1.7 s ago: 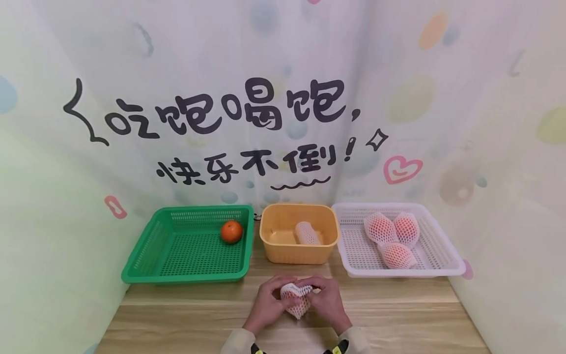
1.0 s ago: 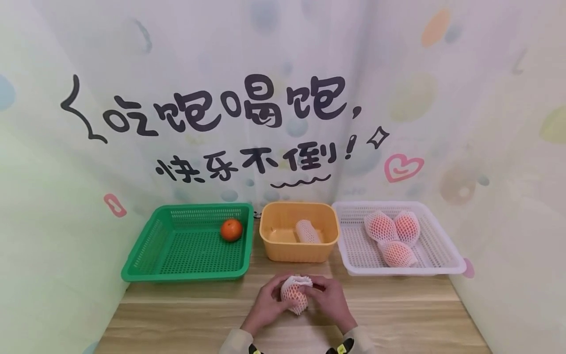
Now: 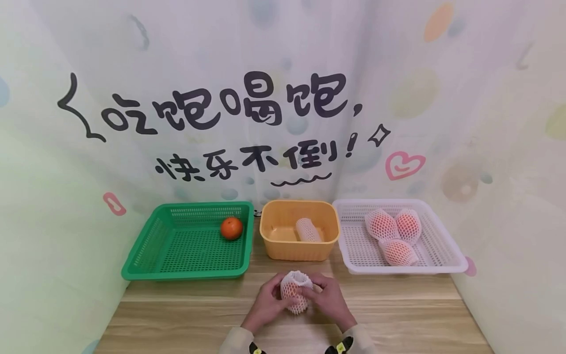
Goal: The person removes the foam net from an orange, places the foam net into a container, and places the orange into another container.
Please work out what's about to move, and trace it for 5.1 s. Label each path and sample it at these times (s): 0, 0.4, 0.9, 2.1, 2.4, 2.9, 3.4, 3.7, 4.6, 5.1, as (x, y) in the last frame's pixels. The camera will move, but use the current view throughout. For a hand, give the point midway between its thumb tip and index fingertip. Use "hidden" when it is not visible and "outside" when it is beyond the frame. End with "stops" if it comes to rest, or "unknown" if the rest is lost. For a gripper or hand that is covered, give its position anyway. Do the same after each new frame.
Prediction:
orange: (294, 296) (297, 298) (296, 295) (295, 295) (295, 294) (296, 295) (294, 294) (294, 293) (293, 292) (288, 280)
white foam net: (295, 291) (296, 291) (296, 287) (297, 283) (297, 281) (303, 262) (305, 222) (301, 215) (289, 230) (289, 230)
right hand: (297, 283) (299, 281) (297, 280) (299, 274) (300, 272) (305, 254) (308, 215) (304, 208) (302, 216) (302, 216)

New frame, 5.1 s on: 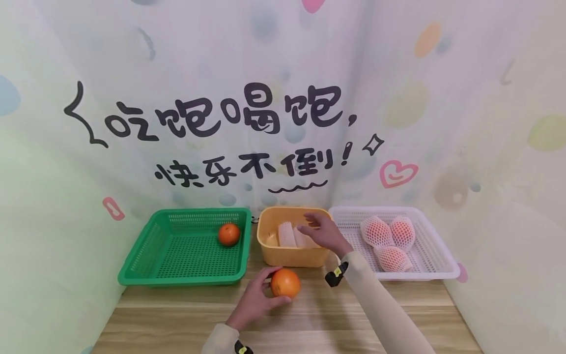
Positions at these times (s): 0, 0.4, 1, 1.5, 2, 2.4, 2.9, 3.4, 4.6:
orange: (285, 284) (274, 269) (236, 236) (215, 221) (206, 222) (206, 231) stops
left hand: (286, 281) (273, 266) (237, 233) (215, 217) (207, 220) (206, 229) (207, 233) (206, 224) (228, 223)
right hand: (299, 222) (294, 228) (268, 250) (240, 272) (232, 280) (232, 279) (232, 279) (232, 279) (251, 257)

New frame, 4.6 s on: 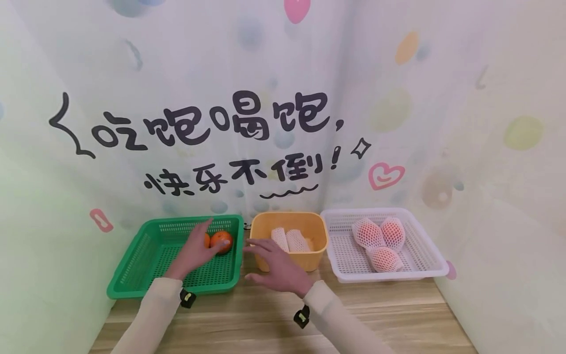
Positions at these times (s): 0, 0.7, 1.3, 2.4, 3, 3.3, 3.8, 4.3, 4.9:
orange: (369, 235) (369, 235) (369, 235) (366, 233) (367, 231) (367, 229) (368, 224) (364, 222) (347, 229)
white foam net: (368, 234) (368, 234) (368, 234) (363, 232) (364, 231) (365, 228) (367, 223) (363, 222) (346, 229)
left hand: (220, 230) (235, 273) stops
right hand: (244, 263) (302, 230) (349, 215) (363, 234) (363, 229) unknown

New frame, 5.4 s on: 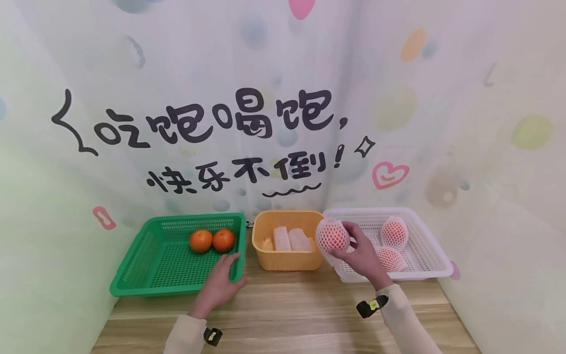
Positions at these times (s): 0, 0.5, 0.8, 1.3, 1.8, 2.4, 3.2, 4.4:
orange: (333, 237) (310, 258) (298, 270) (291, 281) (289, 288) (290, 292) (294, 293) (291, 296)
white foam net: (332, 238) (310, 259) (298, 271) (291, 282) (289, 289) stops
left hand: (244, 265) (263, 264) (270, 268) (279, 274) (286, 280) stops
right hand: (332, 236) (310, 256) (299, 268) (291, 282) (290, 286) (289, 283) (291, 279) (293, 281)

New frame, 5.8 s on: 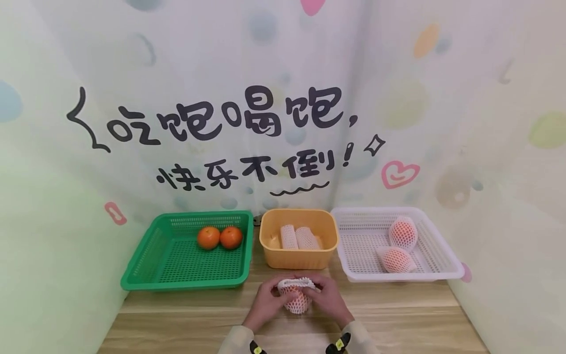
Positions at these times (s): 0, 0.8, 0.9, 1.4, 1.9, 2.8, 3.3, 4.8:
orange: (297, 298) (297, 297) (296, 297) (295, 297) (296, 297) (295, 296) (295, 296) (286, 282)
white foam net: (296, 294) (296, 291) (296, 291) (296, 291) (296, 287) (301, 232) (291, 223) (282, 234)
left hand: (295, 283) (296, 283) (297, 286) (297, 289) (296, 288) (297, 294) (297, 294) (287, 279)
right hand: (297, 281) (298, 281) (299, 281) (302, 282) (301, 276) (305, 225) (295, 218) (298, 225)

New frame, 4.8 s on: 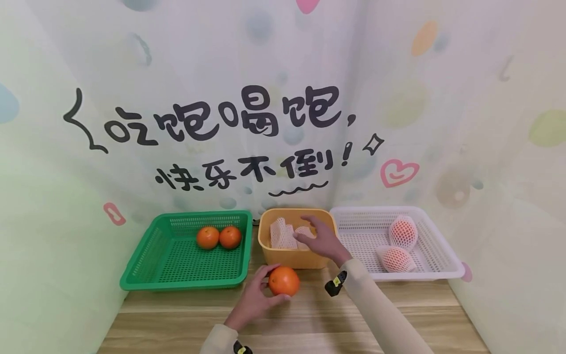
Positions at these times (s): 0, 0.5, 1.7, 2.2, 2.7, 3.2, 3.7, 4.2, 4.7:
orange: (284, 282) (255, 260) (195, 223) (182, 229) (185, 238) stops
left hand: (285, 279) (255, 257) (195, 220) (184, 226) (186, 238) (184, 235) (186, 220) (209, 216) (228, 233)
right hand: (296, 225) (283, 240) (235, 282) (235, 281) (236, 281) (235, 281) (235, 281) (235, 283) (251, 272)

